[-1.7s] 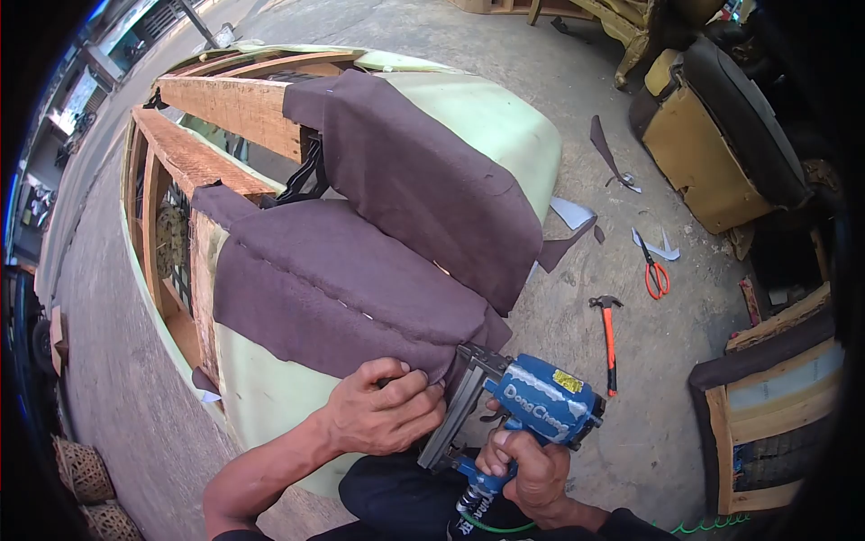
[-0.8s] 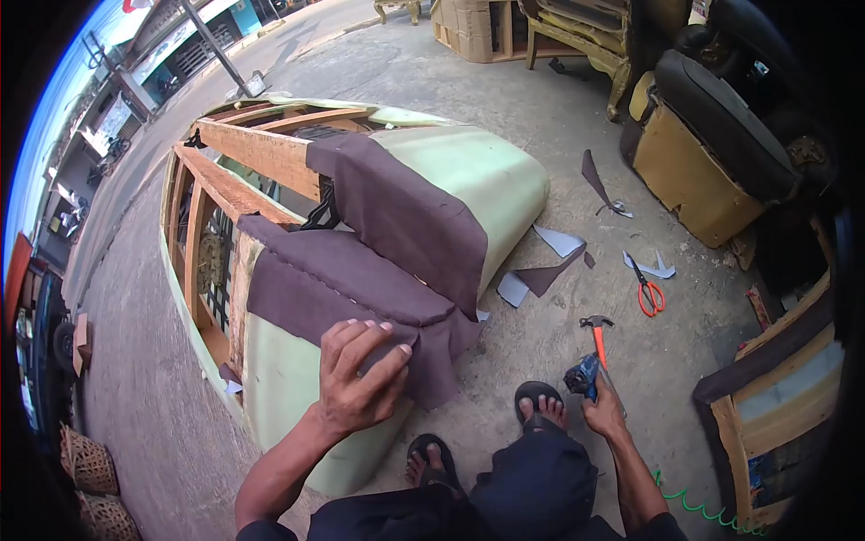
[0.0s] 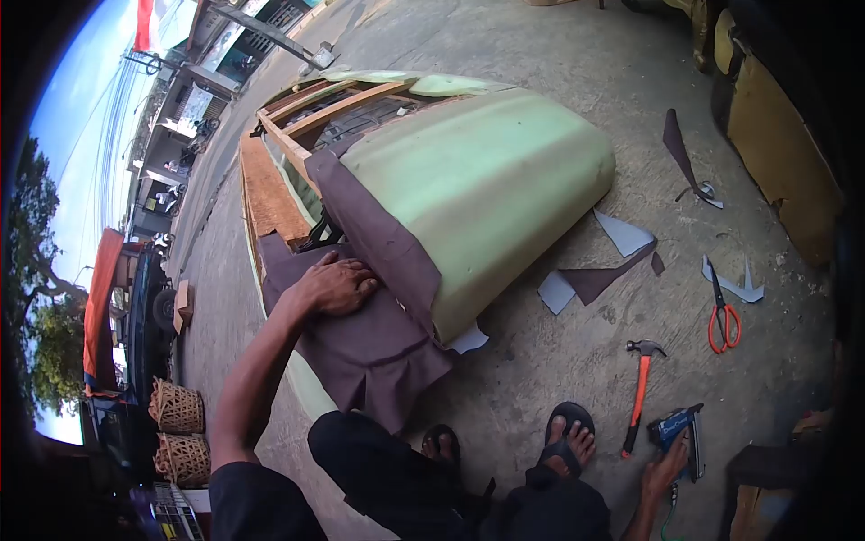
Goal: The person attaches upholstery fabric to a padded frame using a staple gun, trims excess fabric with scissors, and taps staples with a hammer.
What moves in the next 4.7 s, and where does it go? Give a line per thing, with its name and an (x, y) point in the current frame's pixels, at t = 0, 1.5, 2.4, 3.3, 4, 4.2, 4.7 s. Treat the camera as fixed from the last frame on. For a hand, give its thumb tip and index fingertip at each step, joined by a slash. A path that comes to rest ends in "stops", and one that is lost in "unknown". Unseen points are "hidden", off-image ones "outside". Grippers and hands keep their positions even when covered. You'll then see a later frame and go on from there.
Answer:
blue pneumatic staple gun: (676, 433) (706, 442) stops
orange-handled scissors: (720, 311) (657, 339) (477, 386) (453, 381) (450, 375) (444, 372) (423, 392)
large purple fabric piece with grey backing: (358, 385) (373, 393) (377, 417) stops
left hand: (372, 281)/(377, 273) (392, 395)/(417, 394) (412, 420)/(393, 411) (418, 422)/(379, 406) (420, 422)/(373, 404) (422, 421)/(372, 406) (421, 433)/(387, 413)
right hand: (661, 457)/(687, 425) (643, 364)/(650, 360) (490, 403)/(479, 401) (478, 397)/(450, 403) (471, 391)/(452, 397) (458, 388)/(450, 395) (431, 401)/(447, 414)

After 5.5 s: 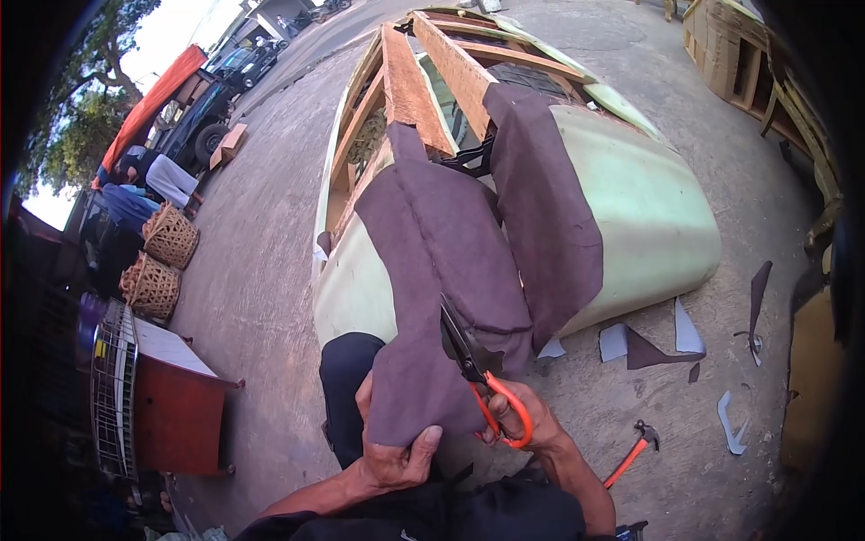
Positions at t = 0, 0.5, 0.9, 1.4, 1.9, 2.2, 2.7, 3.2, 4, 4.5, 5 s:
orange-handled scissors: (487, 383) (482, 347) (490, 362) (449, 314) (424, 312) (415, 304) (415, 300) (413, 293) (396, 246) (417, 239) (391, 232)
large purple fabric piece with grey backing: (412, 372) (445, 357) (429, 329) (560, 251) (589, 270) (593, 267) (607, 265) (612, 261) (612, 252) (623, 257) (615, 247)
left hand: (438, 428)/(432, 392) (434, 431)/(431, 396) (346, 403)/(353, 368) (419, 428)/(428, 381) (352, 439)/(357, 397) (340, 429)/(351, 397) (348, 443)/(361, 420) (347, 444)/(356, 424) (323, 448)/(334, 410) (317, 450)/(329, 419) (283, 440)/(290, 405)
right hand: (492, 397)/(471, 404) (487, 352)/(449, 357) (468, 382)/(479, 373) (433, 370)/(466, 344) (406, 344)/(431, 319) (397, 336)/(420, 311) (396, 321)/(418, 295) (396, 307)/(417, 282) (393, 244)/(412, 219) (413, 245)/(431, 216) (395, 233)/(403, 202)

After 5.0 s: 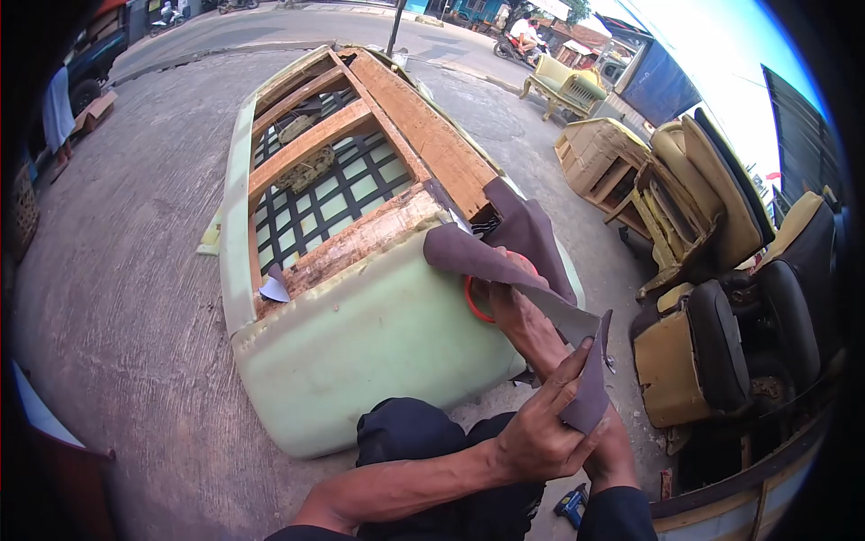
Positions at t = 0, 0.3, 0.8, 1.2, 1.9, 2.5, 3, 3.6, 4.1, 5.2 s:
orange-handled scissors: (480, 287) (479, 284) (615, 345) (593, 433) (589, 437) stops
orange-handled claw hammer: (544, 481) (544, 481) (544, 481) (544, 481) (595, 379) (558, 330) (542, 290) (521, 241) (502, 207) (559, 408)
large purple fabric piece with grey backing: (547, 304) (538, 298) (528, 446) (492, 429) stops
left hand: (601, 426)/(597, 400) (601, 424)/(595, 402) (599, 496)/(609, 472) (487, 304)/(504, 279) (465, 299)/(488, 279) (463, 299)/(484, 278) (442, 285)/(453, 267) (438, 288)/(447, 273) stops
right hand: (480, 288)/(498, 265) (479, 293)/(498, 274) (602, 352)/(607, 346) (572, 438)/(584, 435) (593, 384)/(595, 368) (563, 339)/(559, 318) (538, 302)/(533, 276) (516, 253)/(508, 228) (496, 220)/(491, 202) (552, 415)/(555, 404)

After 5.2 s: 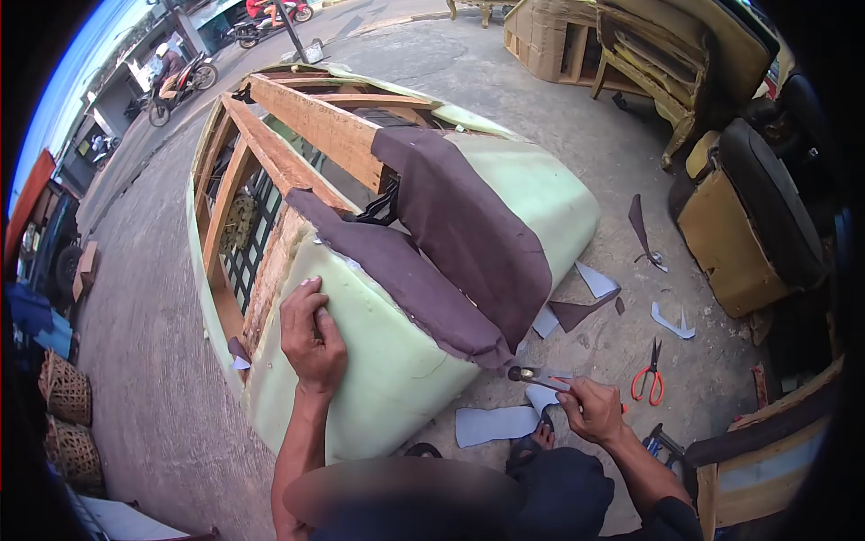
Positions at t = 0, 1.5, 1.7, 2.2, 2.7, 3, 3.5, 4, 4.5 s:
orange-handled scissors: (650, 376) (584, 390) (554, 409) (548, 386) (540, 385) (536, 387) (540, 374) (531, 355) (521, 342)
orange-handled claw hammer: (568, 388) (598, 426) stops
left hand: (320, 315)/(325, 297) (511, 361)/(504, 381) (507, 362)/(507, 387) (507, 364)/(502, 392) (512, 369)/(505, 392) (510, 372)/(503, 395) (502, 379)/(497, 400) (518, 364)/(517, 381) (525, 360)/(519, 378)
right hand: (560, 398)/(560, 384) (585, 407)/(584, 395) (553, 428)/(538, 421) (545, 410)/(522, 401) (536, 414)/(521, 398) (533, 417)/(523, 403) (531, 395)/(529, 367) (515, 377)/(526, 349) (494, 367)/(510, 335)

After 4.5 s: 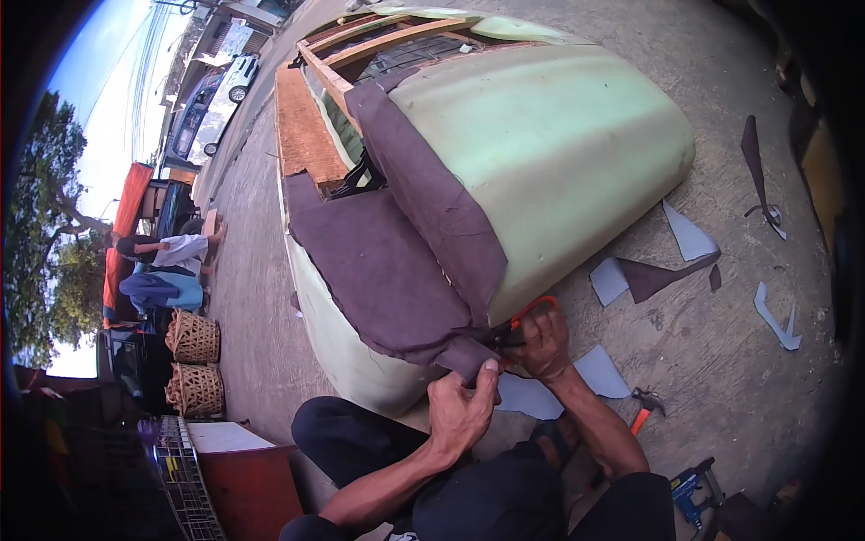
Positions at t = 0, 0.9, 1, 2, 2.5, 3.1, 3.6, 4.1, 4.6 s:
orange-handled scissors: (518, 329) (514, 329) (512, 330) (504, 332) (506, 331) (484, 338) (541, 346) (649, 398) (636, 394)
small purple fabric strip: (468, 357) (471, 357) (473, 356) (485, 355) (488, 347) (506, 357) (603, 411) (621, 394) (621, 394)
left hand: (492, 361)/(493, 377) (500, 366)/(483, 393) (500, 366)/(483, 394) (499, 377)/(487, 395) (499, 378)/(485, 390) (504, 404)/(487, 408) (521, 464)/(508, 451) (365, 323)/(371, 289) (440, 276)/(428, 241)
right hand: (497, 346)/(518, 313) (508, 339)/(518, 314) (506, 339)/(517, 316) (487, 351)/(508, 318) (490, 347)/(510, 317) (474, 361)/(492, 327) (534, 352)/(556, 329) (646, 401)/(672, 389) (455, 278)/(498, 279)

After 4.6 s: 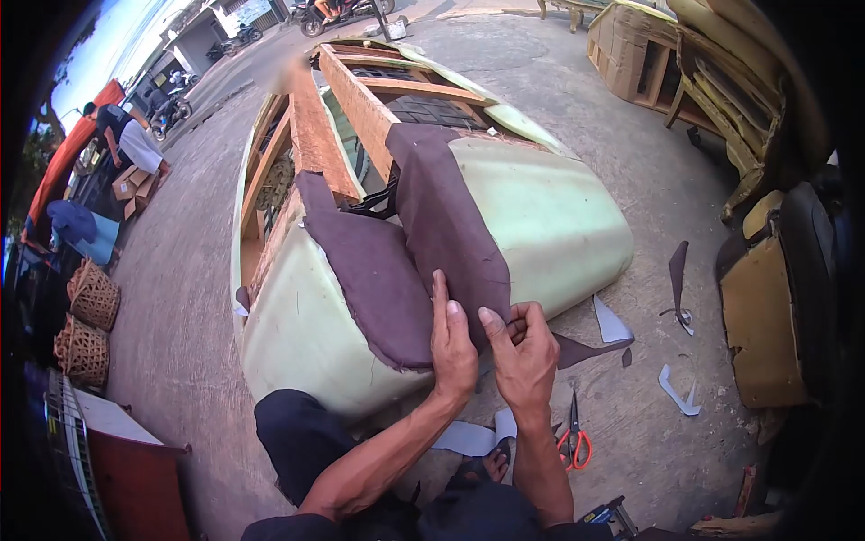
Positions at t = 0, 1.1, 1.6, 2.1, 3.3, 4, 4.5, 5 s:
left hand: (459, 308)/(442, 278) (462, 343)/(476, 328) (446, 342)/(456, 335) (456, 362)/(459, 356) (468, 382)/(470, 379) (497, 400)/(495, 395) (467, 325)/(446, 284) (505, 316)/(465, 280)
right hand: (485, 310)/(506, 319) (474, 349)/(490, 360) (536, 424)/(548, 417) (550, 461)/(556, 462) (477, 376)/(476, 377) (473, 363)/(488, 369) (492, 354)/(499, 356) (586, 527)/(608, 513)

